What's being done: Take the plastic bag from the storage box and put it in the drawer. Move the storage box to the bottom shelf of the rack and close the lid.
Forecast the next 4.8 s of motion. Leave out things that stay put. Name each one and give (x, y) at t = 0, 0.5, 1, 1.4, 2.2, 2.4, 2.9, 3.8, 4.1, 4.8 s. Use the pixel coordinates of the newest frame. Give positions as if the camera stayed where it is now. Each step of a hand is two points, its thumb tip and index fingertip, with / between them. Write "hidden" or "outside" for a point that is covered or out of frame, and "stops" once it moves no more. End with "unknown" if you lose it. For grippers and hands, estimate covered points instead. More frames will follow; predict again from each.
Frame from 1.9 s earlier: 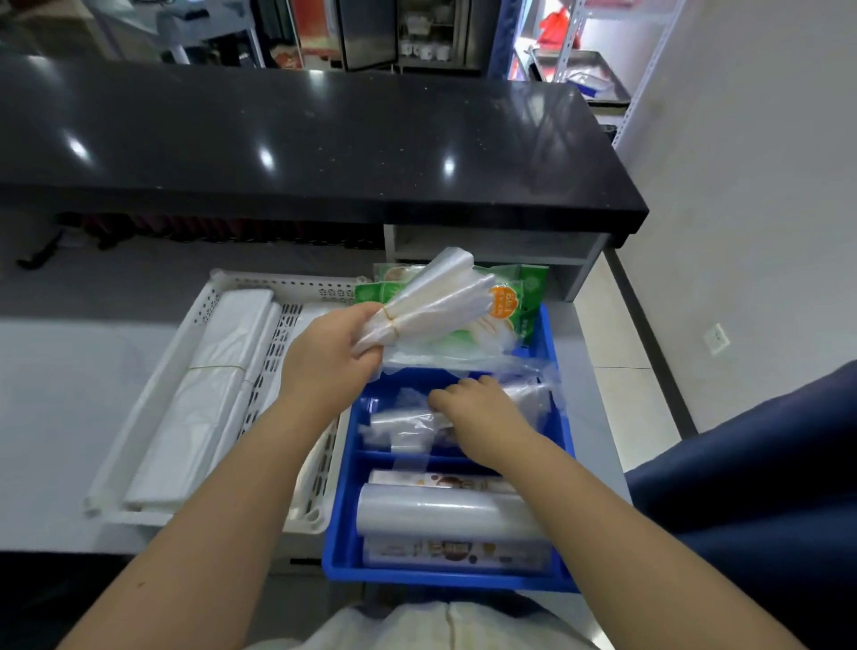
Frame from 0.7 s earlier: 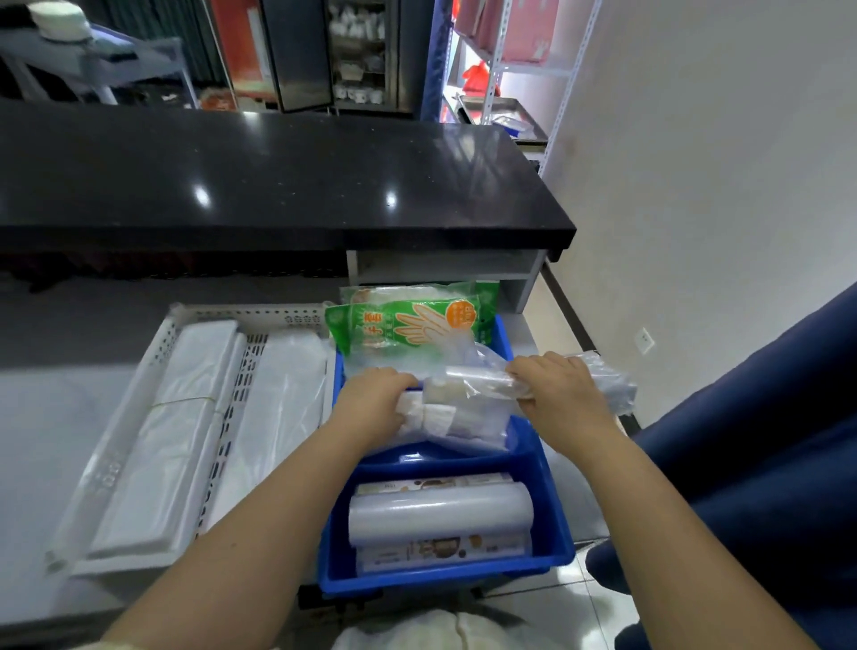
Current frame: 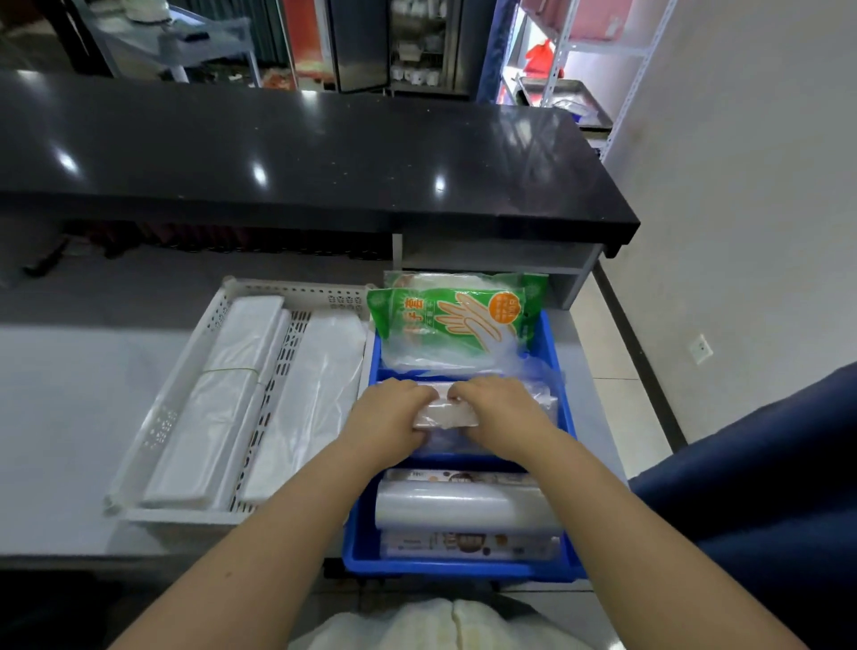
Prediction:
loose roll of clear plastic bags: (462, 409) (467, 411) (444, 412) (471, 408) stops
left hand: (425, 431)/(437, 404) (432, 427)/(437, 387) (421, 414)/(424, 378) (132, 527)/(131, 489) outside outside outside outside outside outside
right hand: (453, 427)/(448, 397) (497, 427)/(488, 386) (462, 399)/(449, 379) (214, 498)/(189, 475) outside outside outside outside outside outside

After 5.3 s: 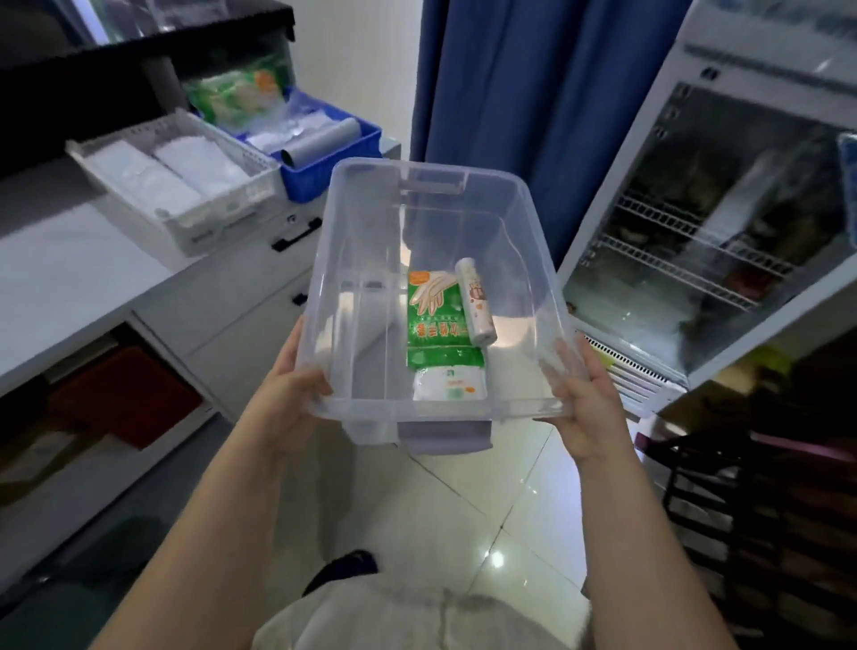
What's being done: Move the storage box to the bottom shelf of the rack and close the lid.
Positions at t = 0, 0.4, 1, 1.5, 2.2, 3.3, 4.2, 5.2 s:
clear plastic storage box: (431, 302) (463, 170) (454, 62) (402, 49) (328, 30) outside outside (25, 12)
left hand: (334, 383)/(335, 311) (388, 200)/(393, 147) (408, 79)/(398, 39) (387, 50)/(368, 32) (322, 35)/(312, 5) outside outside outside
right hand: (548, 387)/(572, 336) (547, 213)/(571, 185) (524, 74)/(537, 50) (469, 37)/(468, 20) (382, 12)/(373, 0) outside outside (34, 3)/(48, 0)

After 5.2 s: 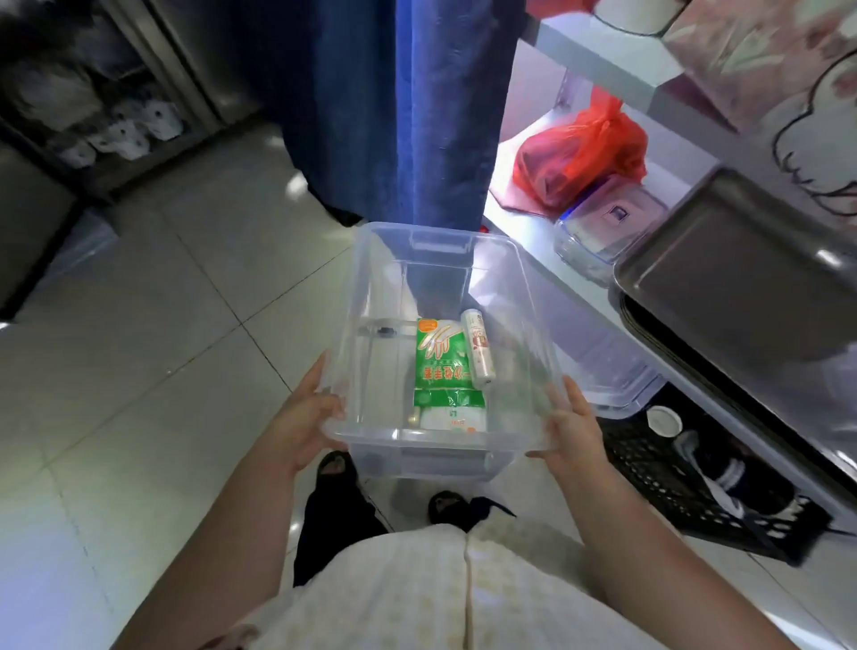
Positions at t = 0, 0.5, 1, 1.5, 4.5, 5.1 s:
clear plastic storage box: (442, 348) (437, 363) (494, 333) (503, 331) (506, 314) (506, 314)
clear plastic box lid: (600, 359) (600, 359) (600, 359) (600, 359) (576, 368) (539, 353)
left hand: (341, 420)/(341, 356) (323, 353)/(349, 310) (407, 306)/(425, 277) (439, 289)/(447, 287) (526, 327)/(555, 314) (471, 329)/(494, 308)
right hand: (539, 421)/(558, 374) (472, 456)/(512, 431) (512, 413)/(550, 394) (509, 394)/(526, 389) (548, 435)/(560, 437) (515, 444)/(539, 448)

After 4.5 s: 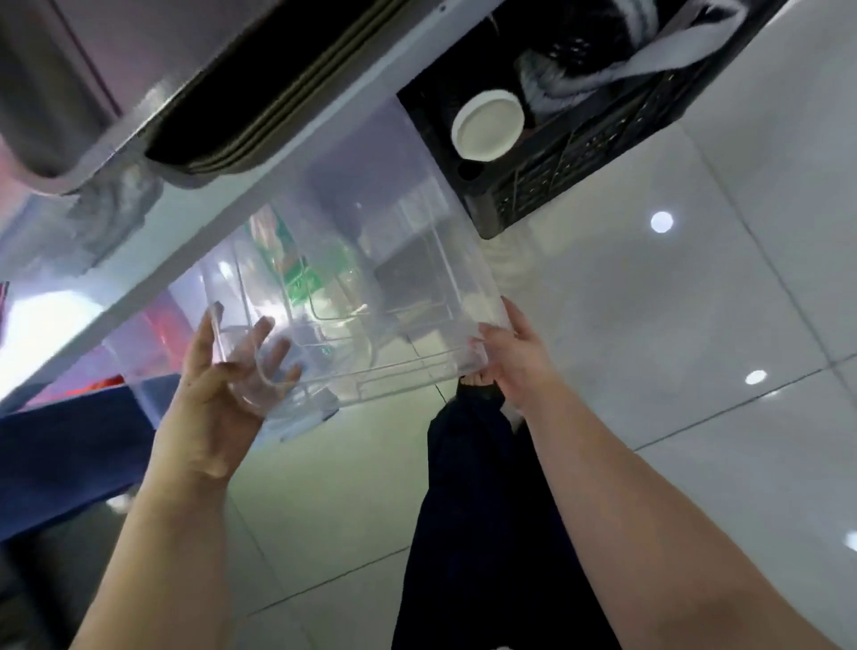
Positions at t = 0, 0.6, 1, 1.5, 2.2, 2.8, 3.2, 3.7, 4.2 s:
clear plastic storage box: (274, 315) (274, 315) (274, 315) (274, 315) (274, 315) (274, 315) (266, 311) (259, 308) (245, 308)
clear plastic box lid: (359, 268) (313, 346) (233, 384) (220, 365) (204, 370) (196, 365) (214, 339) (202, 336) (187, 338)
left hand: (251, 369)/(228, 304) (240, 478)/(213, 410) (176, 494)/(170, 455) (172, 470)/(168, 447) (178, 477)/(194, 486) (270, 471)/(217, 428) (261, 416)/(228, 373) (241, 398)/(216, 367) (211, 403)/(207, 374)
right hand: (477, 329)/(486, 300) (481, 404)/(495, 358) (392, 401)/(395, 343) (364, 369)/(376, 315) (353, 362)/(351, 362) (324, 445)/(261, 401) (307, 366)/(247, 357) (284, 373)/(252, 346) (256, 369)/(242, 358)

